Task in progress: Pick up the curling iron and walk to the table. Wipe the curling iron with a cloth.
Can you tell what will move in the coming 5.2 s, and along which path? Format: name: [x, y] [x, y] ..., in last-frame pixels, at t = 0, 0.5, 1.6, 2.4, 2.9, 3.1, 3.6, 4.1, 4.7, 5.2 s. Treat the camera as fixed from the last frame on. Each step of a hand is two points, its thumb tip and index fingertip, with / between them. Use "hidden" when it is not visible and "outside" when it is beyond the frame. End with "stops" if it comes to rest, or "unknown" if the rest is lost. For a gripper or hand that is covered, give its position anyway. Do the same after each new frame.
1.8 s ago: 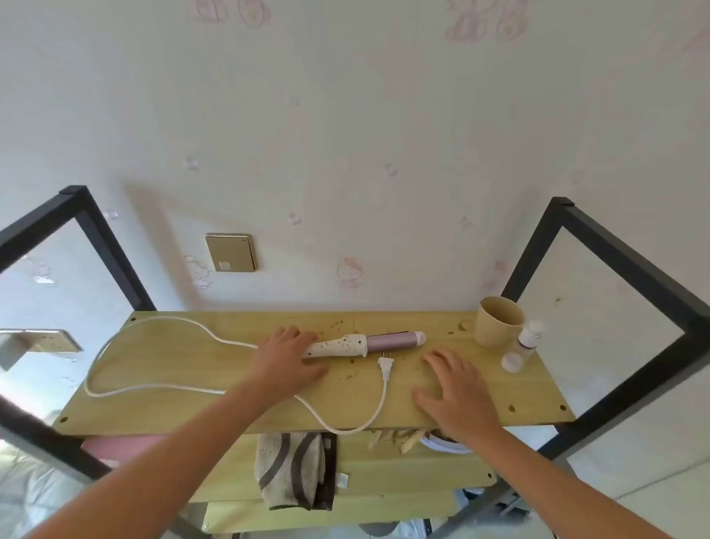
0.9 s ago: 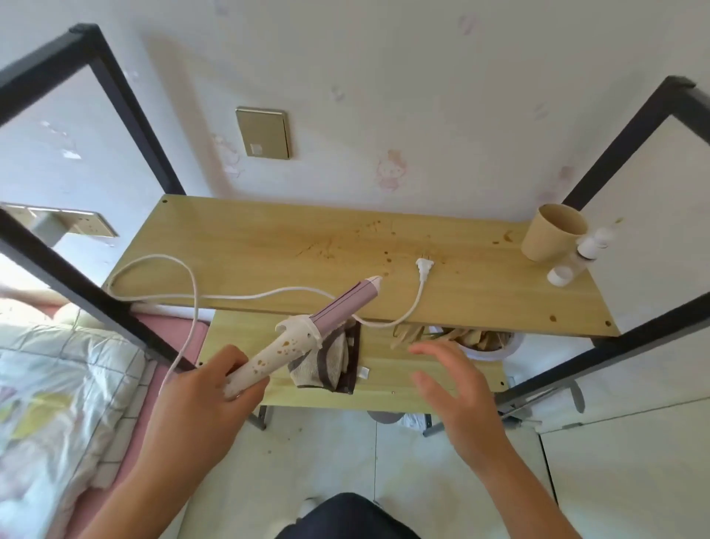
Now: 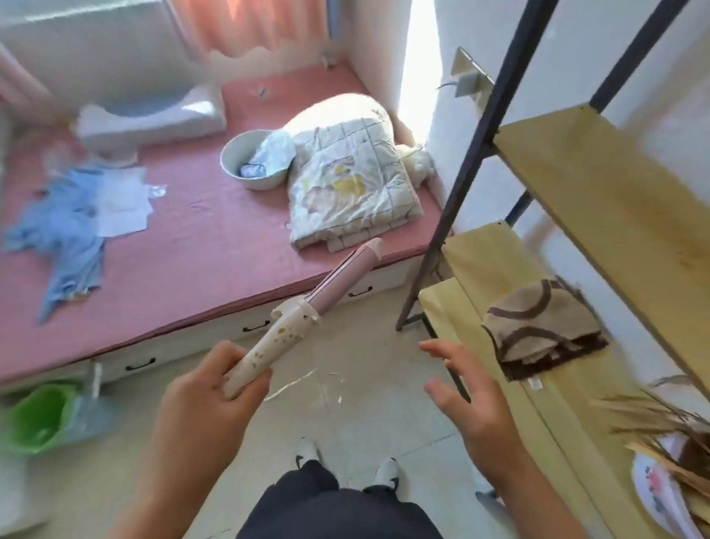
white and pink curling iron: [291, 325] outside outside outside outside hidden outside outside outside outside
left hand: [269, 376]/[256, 371] outside outside outside outside unknown
right hand: [430, 382]/[419, 346] [212, 408]/[196, 386] outside outside outside outside outside outside outside outside

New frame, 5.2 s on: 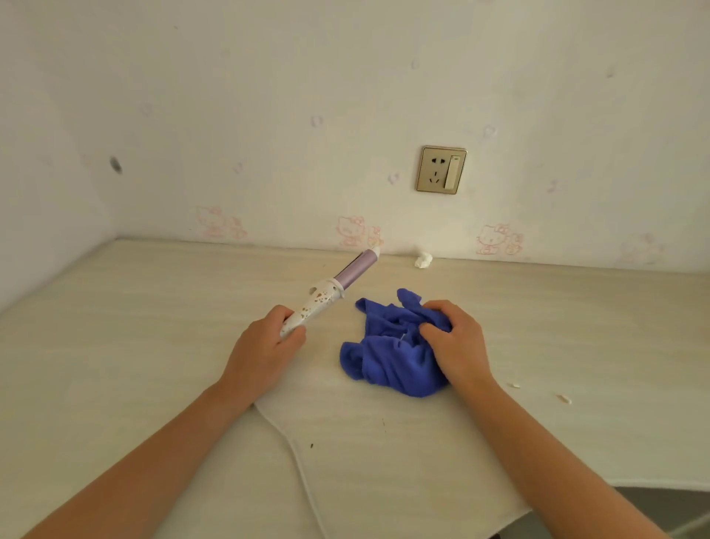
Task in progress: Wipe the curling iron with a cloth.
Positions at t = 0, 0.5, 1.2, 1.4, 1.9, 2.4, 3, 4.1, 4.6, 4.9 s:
white and pink curling iron: [323, 297] [347, 263] [375, 258] [365, 256] [367, 256] [370, 259] stops
dark blue cloth: [397, 347] [398, 355] [386, 301] [374, 317] [379, 314] [387, 304] [391, 302] [390, 311] [388, 308] [391, 303]
left hand: [300, 330]/[295, 331] [331, 303]/[329, 300] [349, 304]/[369, 278] [342, 310]/[358, 279] [348, 311]/[364, 278] [353, 311]/[368, 280] [350, 312]/[373, 289] [366, 290]/[374, 290] [359, 283]/[373, 281] [359, 288]/[375, 286]
right hand: [427, 330]/[419, 312] [388, 328]/[391, 328] [382, 274]/[378, 252] [359, 295]/[349, 274] [371, 285]/[361, 266] [384, 266]/[376, 245] [393, 267]/[387, 247] [381, 283]/[372, 263] [380, 281]/[381, 264] [389, 272]/[391, 256]

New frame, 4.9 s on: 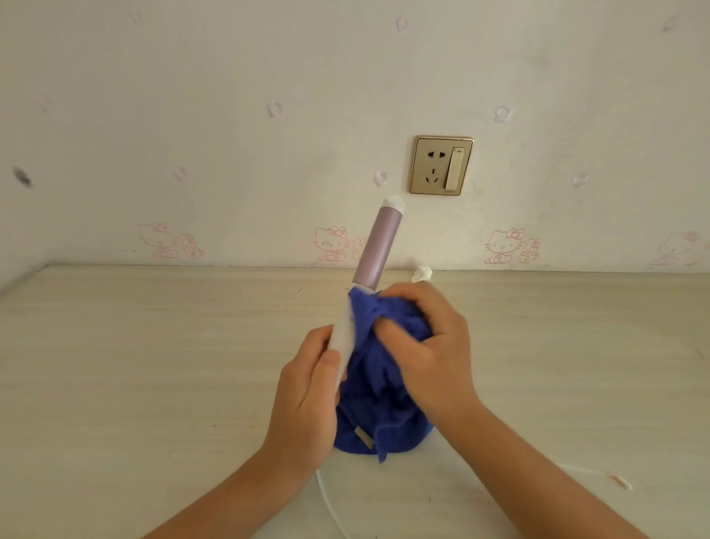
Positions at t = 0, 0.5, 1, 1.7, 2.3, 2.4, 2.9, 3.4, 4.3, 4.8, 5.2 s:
white and pink curling iron: [352, 309] [346, 303] [338, 303] [357, 316] [350, 310] [334, 301] [327, 296] [326, 294] [332, 295] [339, 293] [347, 306]
dark blue cloth: [380, 376] [373, 382] [369, 392] [382, 378] [373, 387] [357, 401] [357, 413] [355, 407] [355, 399] [356, 404] [373, 392]
left hand: [335, 348]/[358, 340] [326, 345]/[353, 337] [335, 329]/[349, 335] [344, 348]/[331, 381] [342, 328]/[350, 352] [322, 318]/[331, 351] [320, 314]/[331, 338] [318, 309]/[338, 341] [311, 300]/[348, 337] [325, 300]/[332, 344] [331, 317]/[360, 340]
right hand: [377, 321]/[379, 301] [371, 328]/[368, 312] [368, 338]/[359, 318] [388, 319]/[385, 295] [376, 332]/[367, 308] [346, 368]/[324, 347] [335, 378]/[320, 356] [343, 368]/[327, 344] [344, 360]/[343, 347] [346, 362]/[339, 347] [371, 326]/[372, 313]

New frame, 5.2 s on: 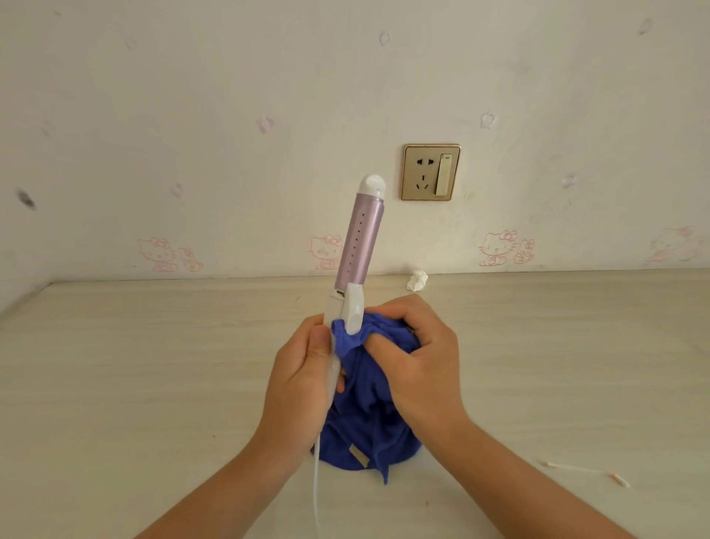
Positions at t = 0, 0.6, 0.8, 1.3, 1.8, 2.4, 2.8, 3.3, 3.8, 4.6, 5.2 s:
white and pink curling iron: [339, 313] [332, 323] [325, 315] [318, 311] [320, 310] [320, 317] [315, 317] [335, 325] [354, 340] [338, 356] [337, 358]
dark blue cloth: [366, 398] [363, 406] [350, 424] [351, 421] [349, 416] [352, 423] [346, 421] [361, 411] [396, 384] [379, 393] [386, 362]
left hand: [324, 325]/[353, 347] [330, 327]/[354, 356] [304, 316]/[320, 349] [317, 325]/[321, 351] [304, 305]/[327, 346] [292, 306]/[310, 342] [286, 314]/[315, 345] [299, 309]/[334, 307] [342, 342]/[353, 385] [330, 357]/[341, 390] [324, 351]/[351, 383]
right hand: [363, 333]/[363, 320] [350, 351]/[343, 341] [332, 398]/[320, 382] [331, 389]/[315, 372] [332, 390]/[317, 375] [326, 394]/[305, 376] [336, 384]/[315, 364] [350, 362]/[334, 343] [388, 317]/[382, 299] [352, 340]/[348, 316] [358, 305]/[352, 288]

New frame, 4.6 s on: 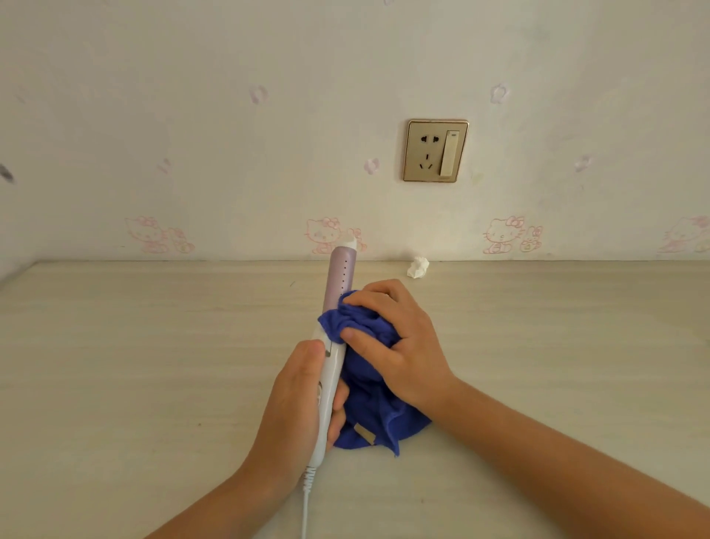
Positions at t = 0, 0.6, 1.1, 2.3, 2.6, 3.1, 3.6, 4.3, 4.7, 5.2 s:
white and pink curling iron: [332, 343] [330, 346] [337, 358] [339, 359] [329, 347] [334, 329] [345, 331] [333, 335] stops
dark blue cloth: [374, 383] [383, 351] [393, 339] [407, 329] [392, 361] [398, 346] [404, 336] [387, 355] [388, 354] [399, 336]
left hand: [323, 344]/[334, 379] [316, 339]/[345, 372] [340, 355]/[344, 376] [362, 370]/[358, 364] [353, 357]/[346, 348] [310, 320]/[349, 335] [329, 328]/[370, 358] [309, 326]/[334, 390] [335, 342]/[344, 332] [341, 362]/[315, 338]
right hand: [347, 327]/[343, 302] [354, 290]/[348, 272] [378, 267]/[370, 251] [382, 261]/[373, 250] [357, 303]/[344, 292] [372, 272]/[362, 258] [386, 258]/[379, 240] [358, 303]/[348, 284] [361, 300]/[350, 279] [379, 266]/[370, 247]

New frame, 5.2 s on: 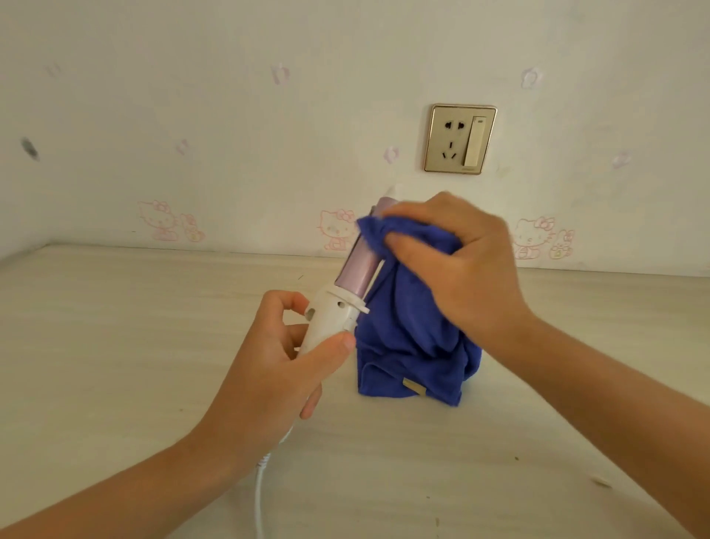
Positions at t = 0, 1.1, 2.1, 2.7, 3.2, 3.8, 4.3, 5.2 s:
white and pink curling iron: [336, 312] [328, 318] [332, 314] [336, 318] [333, 321] [341, 326] [335, 321] [327, 326]
dark blue cloth: [415, 317] [398, 349] [408, 330] [415, 309] [414, 305] [417, 306] [411, 301] [400, 334]
left hand: [347, 339]/[319, 315] [347, 348]/[334, 303] [285, 284]/[359, 336] [312, 314]/[343, 356] [318, 323]/[332, 355] [334, 334]/[338, 356] [334, 330]/[331, 358] [328, 332]/[333, 356]
right hand: [396, 236]/[387, 212] [355, 293]/[339, 273] [375, 254]/[365, 231] [408, 216]/[404, 198] [410, 209]/[409, 191] [405, 231]/[388, 197] [404, 224]/[402, 202] [369, 287]/[345, 269]

